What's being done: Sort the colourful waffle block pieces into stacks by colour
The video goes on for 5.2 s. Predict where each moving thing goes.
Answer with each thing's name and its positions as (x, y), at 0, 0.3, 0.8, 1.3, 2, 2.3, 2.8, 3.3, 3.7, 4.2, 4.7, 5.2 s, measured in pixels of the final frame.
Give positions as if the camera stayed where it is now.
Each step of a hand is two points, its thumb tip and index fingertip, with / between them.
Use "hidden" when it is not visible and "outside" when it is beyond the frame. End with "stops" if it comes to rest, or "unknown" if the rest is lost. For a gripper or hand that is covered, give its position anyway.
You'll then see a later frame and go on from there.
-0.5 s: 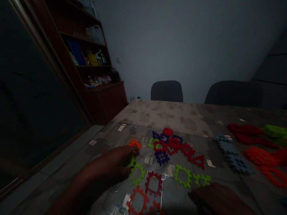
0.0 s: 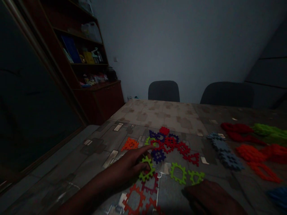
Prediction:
green square waffle frame with arched hole: (146, 169) (151, 171) (149, 169) (149, 160) (149, 162) (147, 162) (174, 195) (182, 206) stops
green square waffle frame: (178, 173) (178, 173) (178, 173) (178, 173) (178, 173) (178, 173) (178, 173) (178, 173) (178, 171) (173, 168) (178, 192) (176, 196)
green triangular waffle piece: (134, 169) (139, 176) (137, 174) (139, 154) (131, 159) (127, 161) (121, 165) stops
left hand: (147, 166)/(156, 149) (144, 160)/(153, 156) (126, 175)/(145, 160) (134, 160)/(145, 142) (141, 169)/(156, 149) (140, 170)/(154, 149) (164, 208)/(179, 176) (148, 161)/(153, 152) (133, 141)/(133, 136) (125, 136)/(126, 133) (132, 141)/(133, 137) (132, 143)/(135, 139)

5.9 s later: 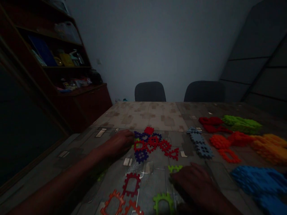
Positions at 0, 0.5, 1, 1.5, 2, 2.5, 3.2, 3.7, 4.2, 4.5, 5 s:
green square waffle frame with arched hole: (163, 205) (163, 205) (163, 205) (163, 205) (161, 212) (164, 213) outside outside stops
green triangular waffle piece: (101, 176) (101, 176) (101, 176) (101, 176) (101, 176) (103, 173) (105, 169) (155, 177) (156, 172) stops
green triangular waffle piece: (175, 170) (175, 170) (175, 170) (175, 170) (175, 170) (175, 170) (175, 170) (174, 178) (174, 176) (163, 175) (155, 171)
green square waffle frame: (138, 143) (130, 148) (164, 206) (164, 208) (161, 209) (164, 210) (173, 214) outside stops
left hand: (131, 146)/(135, 146) (126, 143)/(124, 148) (168, 195)/(163, 192) (154, 199)/(157, 195) (141, 178)/(147, 173) (110, 166)/(116, 156) (100, 177)/(107, 171) (154, 178)/(161, 172) (144, 165)/(149, 160) (141, 159)/(147, 157) (141, 160)/(147, 157)
right hand: (181, 198)/(168, 179) (186, 186)/(175, 172) (182, 193)/(170, 181) (174, 208)/(167, 187) (159, 212)/(155, 187) (166, 204)/(157, 187) (180, 208)/(170, 201) (182, 184)/(171, 173) (181, 181)/(169, 161) (172, 180)/(161, 155) (161, 176)/(151, 154)

